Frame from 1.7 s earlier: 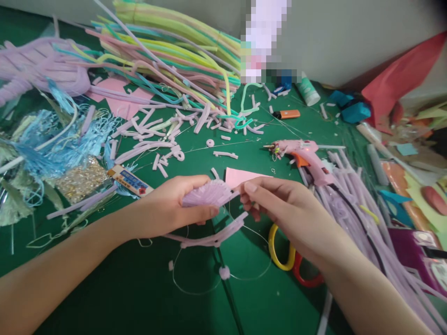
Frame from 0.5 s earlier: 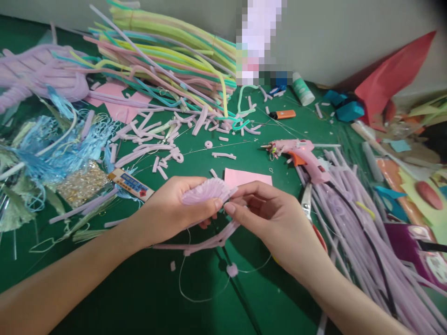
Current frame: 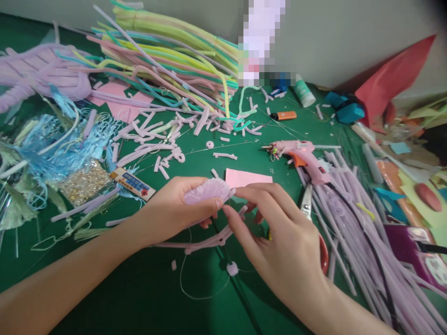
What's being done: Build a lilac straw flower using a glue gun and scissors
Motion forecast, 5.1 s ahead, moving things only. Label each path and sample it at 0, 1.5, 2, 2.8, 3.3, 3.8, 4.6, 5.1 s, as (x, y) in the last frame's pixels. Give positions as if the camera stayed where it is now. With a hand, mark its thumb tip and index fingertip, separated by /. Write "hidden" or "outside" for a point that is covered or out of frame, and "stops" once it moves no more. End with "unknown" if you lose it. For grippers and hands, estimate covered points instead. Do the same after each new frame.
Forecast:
lilac straw flower on green wire stem: (210, 195) (206, 195) (207, 197) (209, 200) (206, 201) (206, 201) (220, 193) (226, 188)
left hand: (231, 201)/(222, 208) (227, 205)/(214, 212) (223, 201)/(212, 216) (218, 198)/(211, 212) (228, 198)/(215, 215) (228, 195)/(216, 208) (223, 192)/(217, 197) (206, 165)/(207, 193)
right hand: (237, 206)/(233, 198) (220, 198)/(223, 204) (220, 205)/(227, 211) (228, 200)/(232, 208) (226, 205)/(227, 211) (221, 212)/(226, 216) (238, 195)/(246, 205) (229, 199)/(227, 195)

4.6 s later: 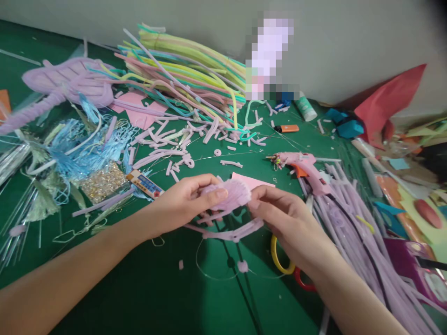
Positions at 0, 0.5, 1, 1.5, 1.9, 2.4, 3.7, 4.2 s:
lilac straw flower on green wire stem: (229, 197) (235, 194) (200, 167) (177, 139) (209, 190) (208, 190) (214, 194) (214, 194)
pink glue gun: (305, 168) (305, 168) (305, 168) (305, 168) (303, 166) (302, 164) (308, 191) (304, 191)
left hand: (232, 196)/(225, 201) (218, 172)/(217, 197) (197, 154)/(182, 170) (180, 136)/(169, 158) (216, 184)/(218, 186) (224, 186)/(210, 190) (225, 188)/(213, 197) (227, 188)/(214, 198)
right hand: (246, 200)/(252, 210) (238, 203)/(235, 200) (268, 213)/(231, 193) (302, 179)/(280, 162) (274, 115)/(254, 133) (304, 157)/(314, 166) (282, 200)/(304, 210) (284, 202)/(304, 217)

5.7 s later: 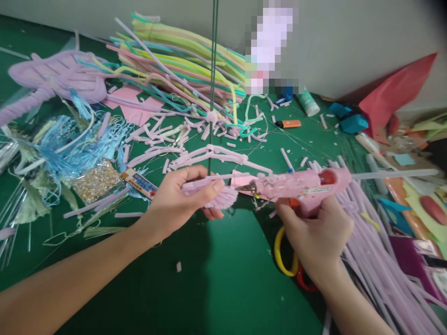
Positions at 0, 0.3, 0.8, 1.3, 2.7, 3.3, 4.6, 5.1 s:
pink glue gun: (302, 187) (331, 179) (325, 178) (332, 186) stops
left hand: (228, 185)/(216, 195) (228, 184)/(216, 195) (222, 181)/(213, 194) (223, 187)/(214, 197) (224, 188)/(216, 193) (227, 192)/(219, 197) (235, 196)/(226, 203) (228, 188)/(221, 194)
right hand: (284, 202)/(306, 214) (298, 191)/(324, 209) (313, 189)/(343, 203) (257, 185)/(246, 181) (242, 204)/(235, 207) (244, 212)/(225, 207) (235, 203)/(239, 208) (239, 214)/(246, 198)

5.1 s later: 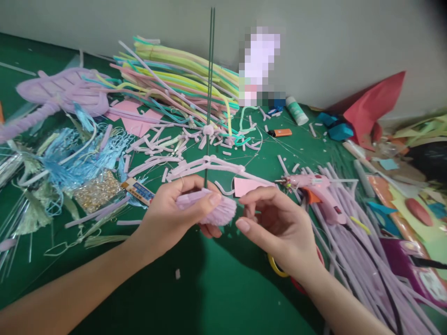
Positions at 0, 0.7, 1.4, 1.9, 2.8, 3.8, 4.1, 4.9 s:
lilac straw flower on green wire stem: (211, 206) (210, 206) (214, 208) (212, 209) (212, 203) (210, 190) (217, 196) (233, 193)
left hand: (223, 196)/(218, 202) (222, 194)/(216, 201) (218, 186)/(225, 216) (227, 201)/(218, 213) (231, 201)/(219, 201) (207, 189)/(208, 175) (209, 180)/(209, 182) (217, 196)/(208, 210)
right hand: (234, 220)/(240, 205) (260, 211)/(255, 194) (231, 209)/(231, 210) (228, 211)/(232, 212) (234, 203)/(237, 207) (241, 220)/(225, 212) (239, 219)/(229, 210) (247, 207)/(237, 210)

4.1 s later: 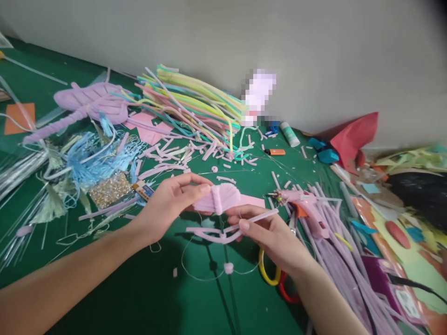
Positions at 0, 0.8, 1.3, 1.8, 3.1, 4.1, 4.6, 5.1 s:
lilac straw flower on green wire stem: (217, 201) (231, 200) (228, 199) (232, 203) (229, 199) stops
left hand: (212, 186)/(212, 189) (218, 201)/(209, 213) (219, 195)/(219, 196) (223, 203)/(222, 205) (230, 216)/(230, 212) (226, 203)/(226, 200) (225, 206)/(222, 206) (225, 215)/(227, 201)
right hand: (235, 223)/(227, 215) (242, 212)/(234, 216) (228, 230)/(230, 234) (235, 218)/(236, 225) (233, 214)/(227, 211) (228, 225)/(222, 218) (223, 222)/(221, 217) (227, 226)/(218, 216)

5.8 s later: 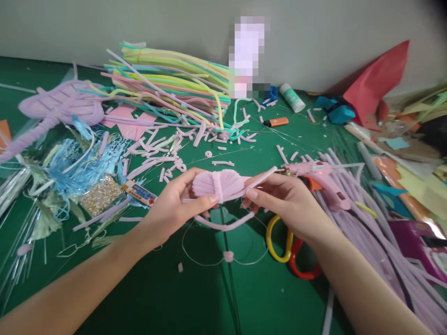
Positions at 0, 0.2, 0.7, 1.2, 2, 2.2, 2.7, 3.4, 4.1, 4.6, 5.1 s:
lilac straw flower on green wire stem: (217, 187) (218, 187) (217, 186) (206, 157) (230, 158) (225, 168) (223, 174) (199, 194) (194, 220) (196, 210) (199, 201)
scissors with yellow and red handles: (293, 240) (293, 240) (293, 240) (293, 240) (293, 240) (293, 240) (293, 240) (293, 240) (320, 251) (312, 239) (304, 228)
left hand: (221, 198)/(216, 186) (227, 202)/(217, 187) (224, 201)/(215, 186) (165, 144)/(206, 159) (191, 160)/(194, 159) (204, 173)/(199, 157) (206, 181)/(197, 175) (199, 202)/(202, 187) (219, 220)/(216, 203) (215, 204)/(211, 194) (217, 216)/(210, 195)
right hand: (244, 196)/(244, 191) (244, 189)/(246, 190) (241, 182)/(245, 188) (264, 164)/(241, 169) (238, 177)/(226, 178) (230, 180)/(219, 188) (225, 189)/(215, 195) (219, 204)/(224, 213) (309, 241)/(312, 208) unknown

